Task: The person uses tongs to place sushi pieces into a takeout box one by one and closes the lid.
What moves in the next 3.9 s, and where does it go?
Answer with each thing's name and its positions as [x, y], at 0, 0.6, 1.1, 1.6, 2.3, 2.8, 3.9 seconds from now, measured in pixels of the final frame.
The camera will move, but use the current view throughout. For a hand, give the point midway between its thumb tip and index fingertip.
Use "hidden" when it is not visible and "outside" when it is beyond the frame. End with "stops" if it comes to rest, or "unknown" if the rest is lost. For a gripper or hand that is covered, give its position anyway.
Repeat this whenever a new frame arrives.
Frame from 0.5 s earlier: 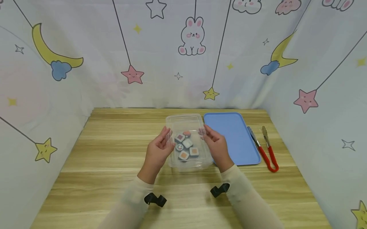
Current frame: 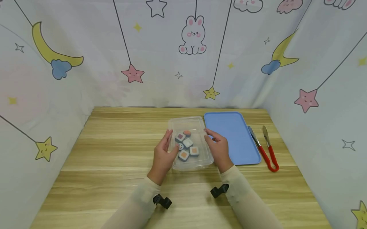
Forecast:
left hand: [173, 137] [176, 137] [177, 138] [178, 139] [178, 139] [173, 139] [184, 135]
right hand: [201, 131] [203, 132] [203, 133] [203, 133] [203, 134] [198, 135] [192, 132]

